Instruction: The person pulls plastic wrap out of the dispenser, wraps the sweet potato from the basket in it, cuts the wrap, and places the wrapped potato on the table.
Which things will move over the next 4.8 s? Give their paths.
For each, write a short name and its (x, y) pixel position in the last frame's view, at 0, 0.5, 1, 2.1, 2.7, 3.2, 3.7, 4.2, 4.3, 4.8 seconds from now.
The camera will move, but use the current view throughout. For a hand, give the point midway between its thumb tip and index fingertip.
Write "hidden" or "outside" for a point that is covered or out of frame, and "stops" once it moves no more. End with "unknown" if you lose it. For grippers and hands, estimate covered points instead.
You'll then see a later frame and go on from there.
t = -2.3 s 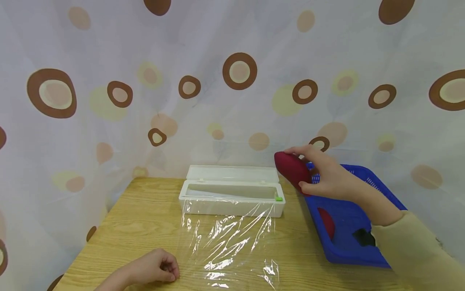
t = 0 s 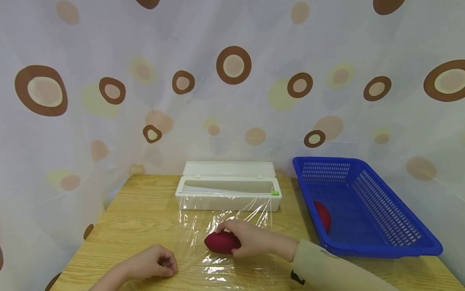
clear plastic wrap sheet: (225, 241) (226, 241) (226, 242) (225, 240) (225, 241) (224, 239) (225, 234) (225, 229) stops
left hand: (184, 268) (184, 269) (184, 268) (184, 268) (184, 268) (183, 269) (185, 263) (186, 251) (186, 248) (187, 236)
right hand: (233, 238) (233, 242) (234, 241) (274, 269) (280, 273) (278, 267) (277, 257) (278, 242) (278, 240) (276, 232)

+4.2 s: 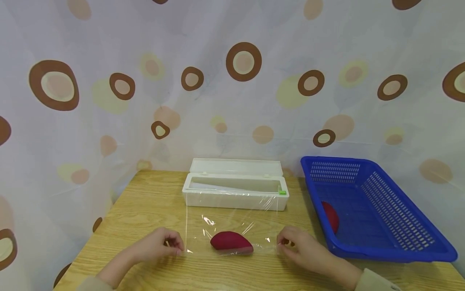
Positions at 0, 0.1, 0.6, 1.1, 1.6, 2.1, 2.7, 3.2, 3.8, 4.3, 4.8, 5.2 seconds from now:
dark red sweet potato: (231, 242) (231, 242) (231, 242) (231, 242) (231, 242) (231, 242) (231, 241) (232, 237) (233, 236) (232, 235) (232, 233) (232, 228)
clear plastic wrap sheet: (232, 227) (232, 227) (232, 226) (232, 226) (232, 225) (233, 226) (233, 225) (232, 223) (233, 222) (232, 220) (232, 219) (232, 217)
left hand: (192, 248) (193, 244) (194, 232) (196, 228) (198, 229) (198, 228) (198, 227) (197, 222) (226, 224) (233, 230) (233, 227) (232, 220)
right hand: (284, 242) (284, 239) (282, 232) (284, 235) (283, 238) (279, 227) (246, 244) (244, 237) (243, 235) (244, 231) (244, 230) (245, 224)

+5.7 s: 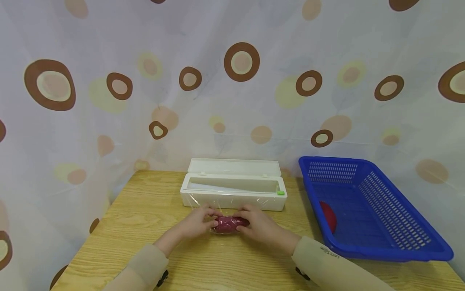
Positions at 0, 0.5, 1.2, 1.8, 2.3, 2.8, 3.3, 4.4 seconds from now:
dark red sweet potato: (230, 224) (229, 222) (229, 217) (229, 214) stops
left hand: (229, 216) (228, 210) (230, 214) (230, 208) stops
right hand: (243, 219) (243, 216) (242, 213) (243, 210) (244, 209) (245, 209) (252, 202) (283, 188)

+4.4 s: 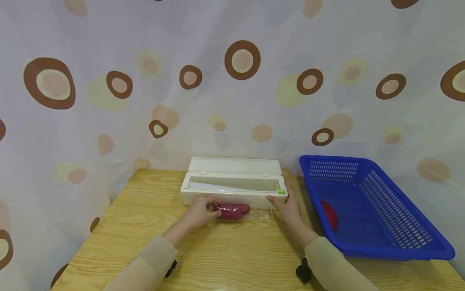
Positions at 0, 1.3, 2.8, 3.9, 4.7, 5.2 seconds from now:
left hand: (230, 206) (229, 206) (266, 185) (288, 189) stops

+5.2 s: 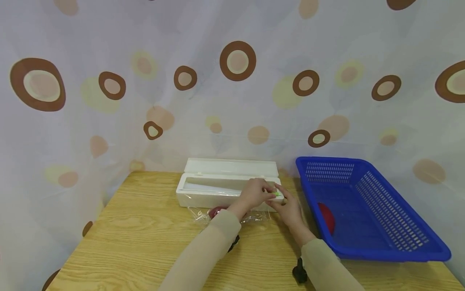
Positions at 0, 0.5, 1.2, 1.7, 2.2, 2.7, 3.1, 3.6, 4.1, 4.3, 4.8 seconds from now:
green slide cutter: (277, 193) (262, 193) (246, 193) (235, 193) (233, 193) (227, 193) (217, 192) (211, 193) (205, 193) (203, 193) (195, 192)
left hand: (282, 192) (269, 191) unknown

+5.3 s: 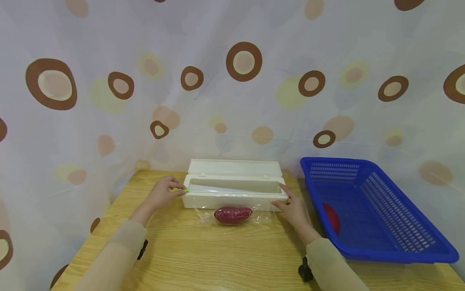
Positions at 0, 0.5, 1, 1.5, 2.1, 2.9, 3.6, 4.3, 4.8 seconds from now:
dark red sweet potato: (233, 215) (233, 215) (233, 215) (233, 215) (237, 217) (237, 220) (246, 229) stops
clear plastic wrap sheet: (233, 213) (233, 213) (233, 213) (236, 211) (237, 213) (237, 219) (245, 229) (244, 238) (241, 238)
right hand: (283, 190) (283, 189) (284, 188) (284, 193) (285, 199) (284, 206) (290, 204) (269, 219) (263, 224)

